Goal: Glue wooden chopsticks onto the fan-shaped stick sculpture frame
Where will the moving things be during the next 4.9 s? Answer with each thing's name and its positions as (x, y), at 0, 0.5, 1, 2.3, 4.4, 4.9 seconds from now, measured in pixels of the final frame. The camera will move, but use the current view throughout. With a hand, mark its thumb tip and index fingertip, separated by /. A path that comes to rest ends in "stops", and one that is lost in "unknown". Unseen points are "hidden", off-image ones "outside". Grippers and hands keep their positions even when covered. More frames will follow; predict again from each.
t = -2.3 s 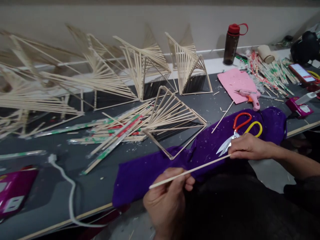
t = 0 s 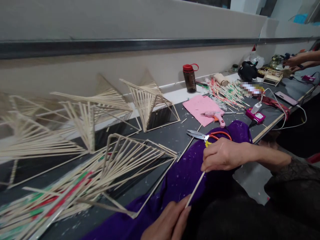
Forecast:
bare wooden chopstick: (194, 193) (163, 191) (114, 171) (136, 175) (135, 181) (133, 181)
right hand: (205, 172)/(202, 170) (199, 161)/(197, 161) (174, 136)/(171, 138) (173, 153)/(171, 157) (168, 158)/(168, 162) (168, 159)/(169, 162)

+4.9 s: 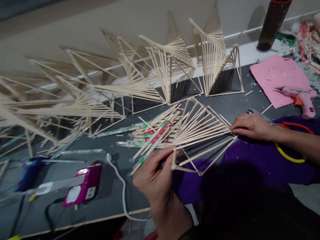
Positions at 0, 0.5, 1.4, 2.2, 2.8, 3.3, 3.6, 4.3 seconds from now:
bare wooden chopstick: (202, 140) (200, 187) (252, 208) (258, 140) (261, 146) (259, 148) stops
scissors with red and yellow handles: (279, 133) (279, 133) (279, 128) outside (319, 144) (291, 153) (291, 150) (288, 148)
left hand: (174, 152)/(173, 148) (192, 210)/(189, 206) (275, 197)/(255, 184) (276, 135)/(261, 133) (273, 143)/(267, 141) (266, 146)/(266, 147) (267, 146)/(265, 144) (264, 142)/(266, 146)
right hand: (232, 132)/(230, 133) (247, 142)/(240, 144) (287, 141)/(288, 129) outside/(314, 123) unknown

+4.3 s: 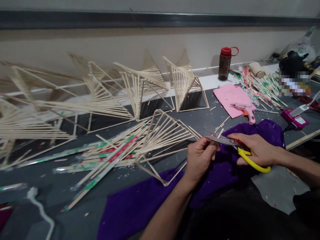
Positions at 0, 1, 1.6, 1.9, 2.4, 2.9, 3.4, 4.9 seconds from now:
bare wooden chopstick: (212, 147) (212, 146) (213, 147) (214, 148) (215, 148) (217, 150) (215, 149) (217, 152)
left hand: (215, 142)/(219, 145) (215, 143)/(218, 144) (218, 144)/(219, 145) (218, 143)/(219, 144) (220, 143)/(222, 147) (224, 146)/(223, 147) stops
right hand: (235, 164)/(227, 139) (233, 158)/(226, 137) (236, 150)/(226, 141) (235, 153)/(226, 140) (234, 162)/(226, 138) (240, 153)/(229, 143) (234, 163)/(227, 139) (233, 161)/(225, 142)

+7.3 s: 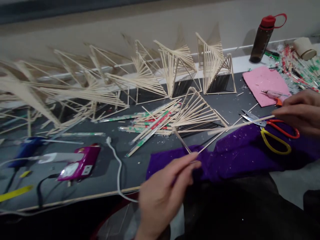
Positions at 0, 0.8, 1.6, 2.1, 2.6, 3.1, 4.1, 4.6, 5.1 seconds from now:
bare wooden chopstick: (239, 125) (197, 125) (195, 127) (195, 128) (195, 127) (195, 127) (195, 127) (196, 127) (197, 126)
left hand: (192, 162)/(196, 151) (171, 134)/(163, 125) (170, 134)/(168, 129) (169, 135)/(168, 131) (171, 132)/(168, 128) unknown
right hand: (278, 118)/(270, 118) (223, 121)/(221, 126) (220, 124)/(220, 128) (221, 124)/(220, 128) (221, 123)/(220, 124) (224, 122)/(220, 122) (223, 123)/(219, 123) (223, 124)/(220, 123) (225, 122)/(222, 123)

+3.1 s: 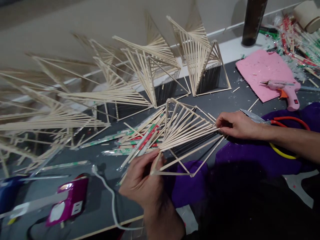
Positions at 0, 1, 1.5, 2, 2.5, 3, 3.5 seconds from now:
right hand: (223, 128)/(218, 129) (222, 129)/(218, 130) (222, 130)/(219, 130) (224, 128)/(221, 130) (223, 128)/(219, 130) (218, 121)/(215, 125) (227, 108)/(228, 114)

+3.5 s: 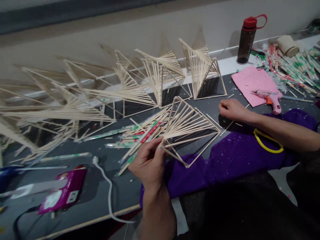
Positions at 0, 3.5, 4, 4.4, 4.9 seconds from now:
pink hot glue gun: (270, 97) (282, 68) (243, 120) (238, 125) (237, 126)
right hand: (222, 109)/(222, 115) (274, 86)/(273, 80) (245, 133)/(247, 139) (241, 137)/(248, 145) (241, 137)/(250, 143)

